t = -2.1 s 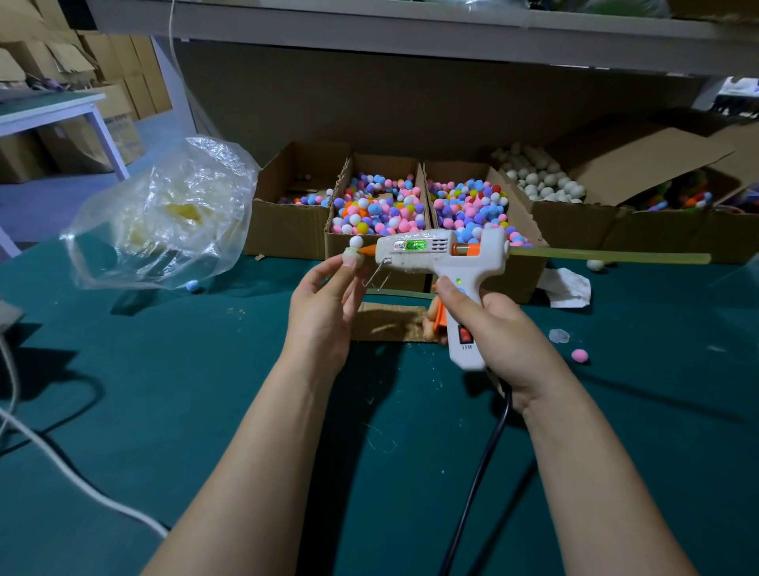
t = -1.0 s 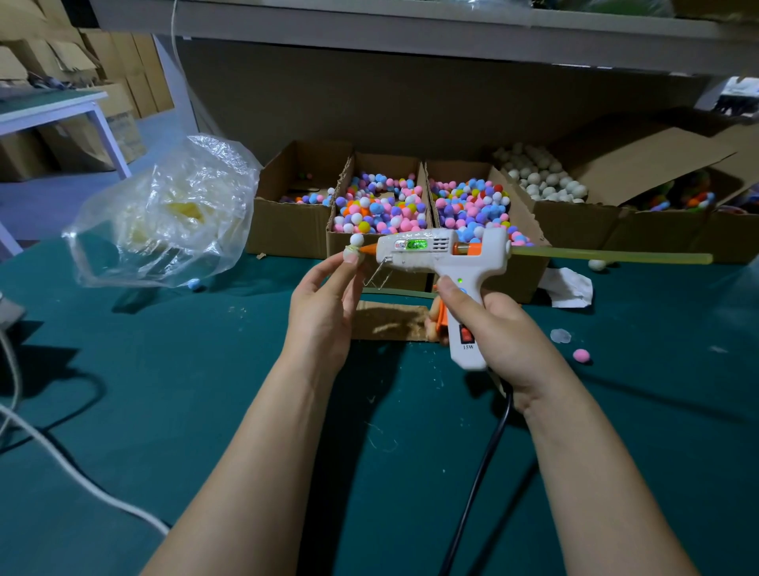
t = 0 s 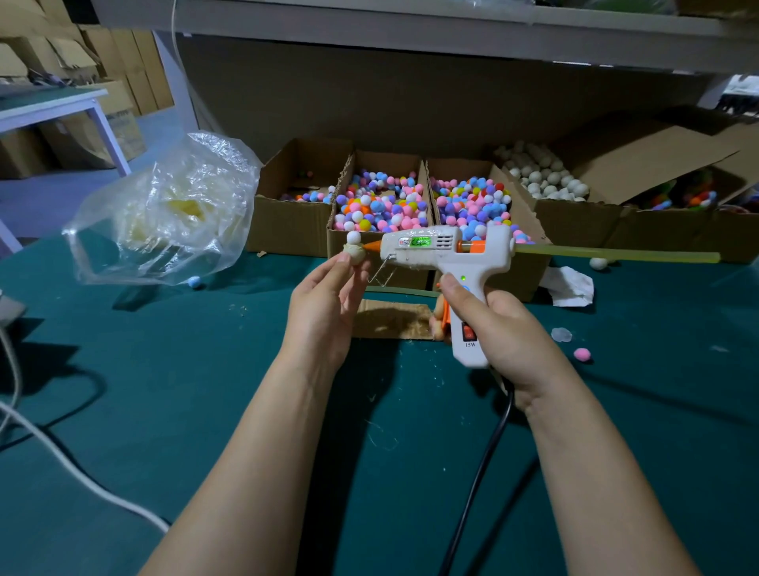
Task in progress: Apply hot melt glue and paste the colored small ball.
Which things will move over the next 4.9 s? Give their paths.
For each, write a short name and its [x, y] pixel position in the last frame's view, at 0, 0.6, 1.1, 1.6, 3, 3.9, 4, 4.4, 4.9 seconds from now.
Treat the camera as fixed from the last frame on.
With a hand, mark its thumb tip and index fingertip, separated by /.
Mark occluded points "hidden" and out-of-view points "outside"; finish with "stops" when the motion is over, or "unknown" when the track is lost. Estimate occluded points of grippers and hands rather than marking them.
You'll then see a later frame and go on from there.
white hot glue gun: [466, 268] [463, 332] [457, 348] stops
cream ball with white pompom: [353, 249] [331, 210] [364, 231] [390, 249] [403, 260] [407, 272] [408, 273] [386, 263] [371, 252]
pink pompom: [582, 354] [582, 354] [582, 354] [582, 354] [425, 256] [428, 266] [428, 267] [402, 253] [379, 237]
left hand: [350, 256]/[357, 251] [326, 220]/[336, 212] [359, 238]/[367, 230] [388, 255]/[393, 250] [396, 267]/[406, 256] [399, 275]/[407, 269] [399, 276]/[407, 271] [382, 269]/[388, 260] [368, 258]/[371, 252]
right hand: [438, 272]/[439, 314] [447, 320]/[469, 369] [486, 311]/[507, 339] [555, 328]/[542, 313] [421, 248]/[425, 247] [424, 259]/[419, 256] [423, 262]/[417, 262] [519, 274]/[508, 266] [476, 279]/[468, 273]

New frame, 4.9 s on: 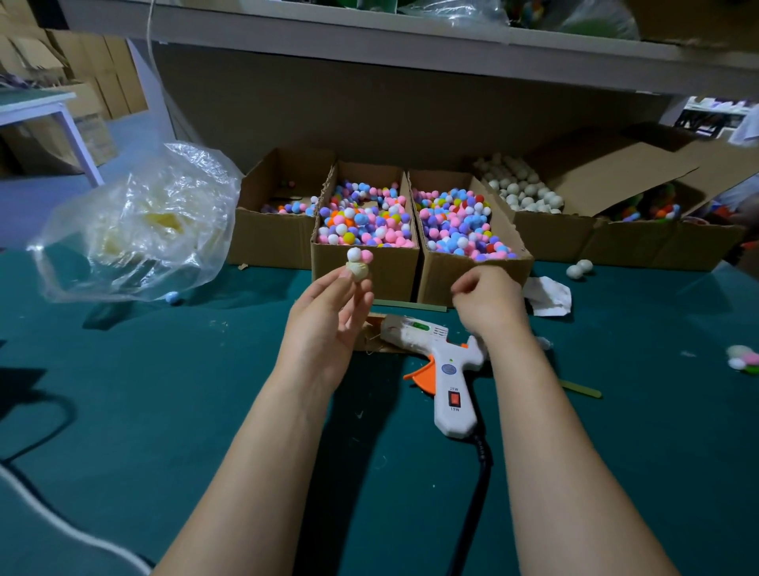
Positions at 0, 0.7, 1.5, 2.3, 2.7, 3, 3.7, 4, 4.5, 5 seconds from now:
cream ball with white pompom: [357, 266] [366, 269] [377, 270] [389, 281] [394, 283] [394, 283] [395, 287] [390, 283] [366, 272] [354, 274]
pink pompom: [366, 255] [376, 258] [377, 256] [393, 264] [396, 265] hidden hidden hidden [361, 260] [347, 263]
light blue pompom: hidden hidden [454, 231] [398, 276] [403, 276] [403, 275] [405, 279] [401, 276] [375, 264] [361, 262]
left hand: [354, 272]/[356, 266] [359, 280]/[369, 266] [375, 278]/[381, 272] [383, 283]/[396, 270] [386, 289]/[398, 281] [390, 288]/[402, 285] [388, 291]/[399, 290] [385, 286]/[394, 285] [365, 277]/[369, 271] [353, 275]/[356, 278]
right hand: [460, 291]/[452, 284] [418, 222]/[444, 243] [454, 228]/[454, 215] [401, 270]/[398, 266] [405, 273]/[403, 269] [406, 271]/[402, 265] [406, 273]/[400, 271] [404, 268]/[394, 265] [420, 244]/[427, 240] [387, 226]/[382, 217]

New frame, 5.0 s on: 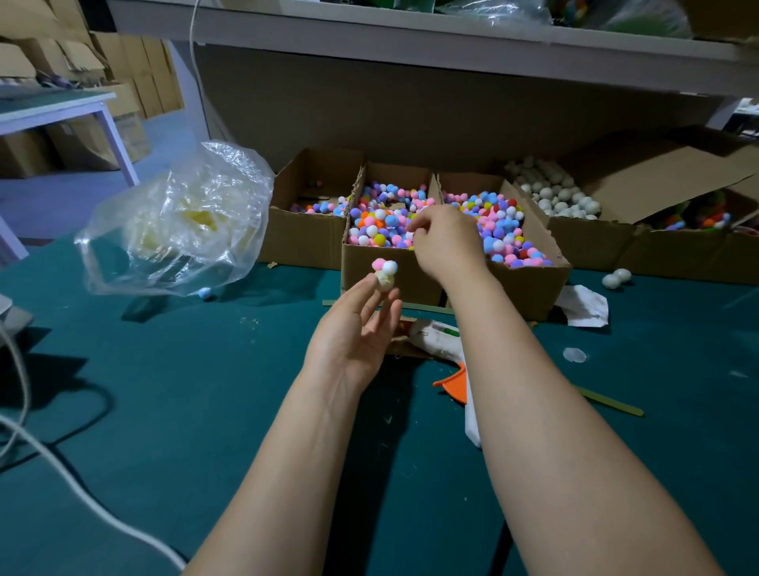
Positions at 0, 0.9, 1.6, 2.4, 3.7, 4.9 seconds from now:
cream ball with white pompom: [385, 277] [377, 274] [380, 274] [408, 282] [411, 284] [362, 268]
pink pompom: [378, 265] [370, 262] [372, 262] [403, 267] [404, 272] [348, 261]
purple pompom: hidden hidden [428, 215] [416, 269] [415, 274] [371, 257]
left hand: [384, 278]/[387, 281] [379, 273]/[389, 276] [380, 277]/[390, 279] [406, 284]/[417, 283] [409, 288]/[418, 291] [364, 273]/[370, 272]
right hand: [418, 229]/[413, 220] [394, 223]/[399, 234] [428, 210]/[425, 201] [420, 272]/[417, 265] [423, 272]/[423, 269] [407, 204]/[400, 190]

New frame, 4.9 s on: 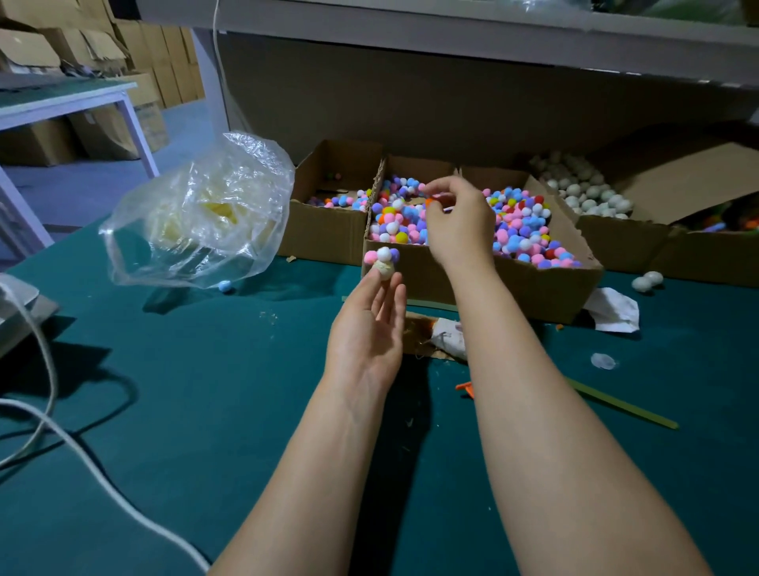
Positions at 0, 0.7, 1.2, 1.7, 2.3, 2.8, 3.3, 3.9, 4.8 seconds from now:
cream ball with white pompom: [384, 265] [425, 272] [428, 278] [425, 280] [395, 272] [388, 273] [402, 270] [422, 270] [431, 273]
pink pompom: [370, 258] [412, 260] [417, 267] [413, 270] [383, 264] [376, 266] [389, 262] [408, 261] [422, 262]
purple pompom: [394, 254] [436, 257] hidden hidden [396, 257] [396, 257] [397, 256] [418, 255] [431, 257]
orange pompom: [429, 202] [443, 266] [440, 273] [437, 276] [408, 267] [401, 267] [415, 266] [436, 266] hidden
yellow pompom: hidden hidden hidden hidden hidden hidden [447, 251] [434, 276] [441, 276]
left hand: [386, 270]/[392, 269] [424, 273]/[430, 262] [427, 282]/[438, 277] [425, 284]/[433, 281] [398, 277]/[401, 275] [391, 278]/[394, 278] [403, 276]/[403, 272] [420, 277]/[420, 269] [426, 279]/[428, 268]
right hand: [431, 200]/[424, 185] [444, 262]/[444, 257] [443, 268]/[441, 261] [443, 272]/[436, 262] [436, 228]/[432, 215] [408, 234]/[428, 255] [446, 245]/[446, 236] [425, 274]/[441, 268] [444, 271]/[446, 265]

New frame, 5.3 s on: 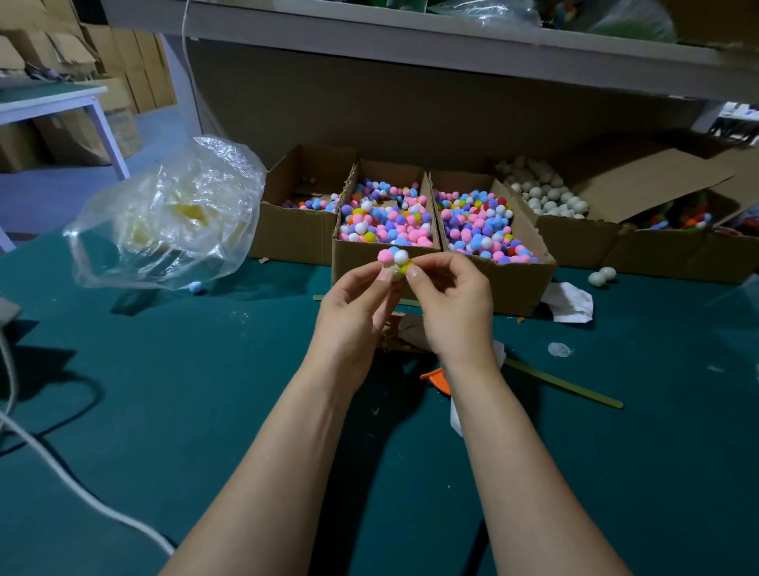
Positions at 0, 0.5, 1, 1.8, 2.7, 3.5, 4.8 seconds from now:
cream ball with white pompom: [395, 267] [401, 271] [396, 273] [331, 250] [339, 261] [353, 263] [382, 265]
pink pompom: [385, 257] [391, 261] [389, 261] [322, 249] [329, 262] [345, 262] [373, 265]
light blue pompom: hidden hidden hidden [315, 245] [323, 257] [338, 257] [367, 258]
purple pompom: [394, 251] [398, 257] [368, 250] [319, 240] hidden hidden [372, 252]
yellow pompom: [406, 268] [410, 271] [410, 272] [341, 241] [348, 253] [363, 254] [392, 258]
orange pompom: hidden hidden hidden hidden hidden [404, 213] [448, 268]
left hand: [388, 272]/[392, 261] [393, 276]/[399, 266] [388, 274]/[396, 276] [331, 256]/[343, 249] [336, 268]/[349, 263] [352, 270]/[359, 266] [382, 272]/[388, 269]
right hand: [409, 263]/[411, 257] [416, 265]/[418, 260] [411, 267]/[413, 261] [393, 222]/[379, 210] [366, 234]/[374, 219] [401, 214]/[397, 203] [441, 268]/[425, 245]

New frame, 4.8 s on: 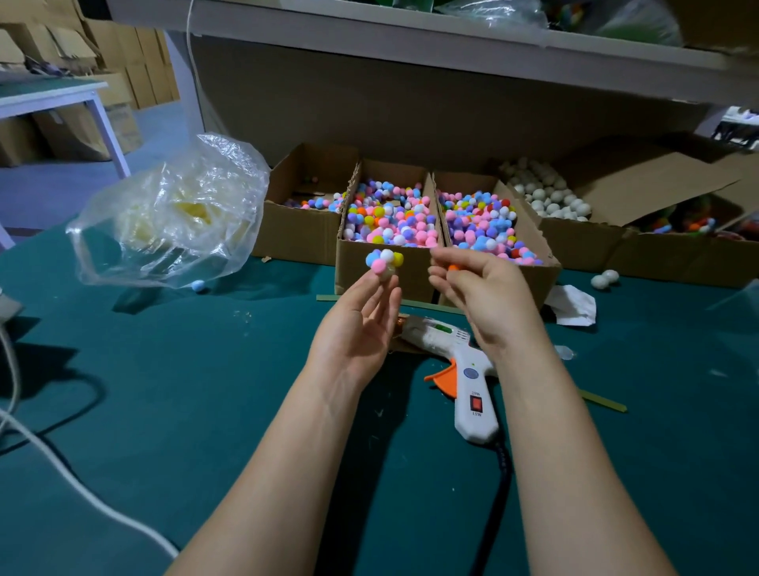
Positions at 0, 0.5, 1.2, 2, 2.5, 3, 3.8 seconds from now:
cream ball with white pompom: [387, 266] [397, 267] [403, 264] [402, 264] [405, 266] [335, 240] [321, 26]
pink pompom: [378, 266] [391, 268] [396, 267] [395, 267] [399, 268] [327, 241] [315, 17]
light blue pompom: [372, 259] [383, 259] [390, 257] [388, 258] [389, 260] [318, 237] [303, 14]
purple pompom: [377, 253] [387, 252] [395, 249] [391, 251] [393, 253] hidden hidden
yellow pompom: [397, 259] [408, 256] [416, 255] [413, 256] [414, 259] [344, 230] [332, 17]
orange pompom: [453, 270] [409, 269] [410, 267] [411, 268] [415, 270] [521, 258] [392, 224]
left hand: [387, 273]/[393, 270] [397, 269]/[406, 259] [398, 269]/[403, 257] [395, 270]/[400, 260] [398, 274]/[405, 267] [334, 252]/[343, 244] [324, 39]/[330, 25]
right hand: [446, 269]/[431, 246] [409, 268]/[412, 259] [409, 263]/[415, 261] [406, 267]/[411, 260] [409, 267]/[418, 265] [524, 260]/[532, 259] [394, 202]/[384, 201]

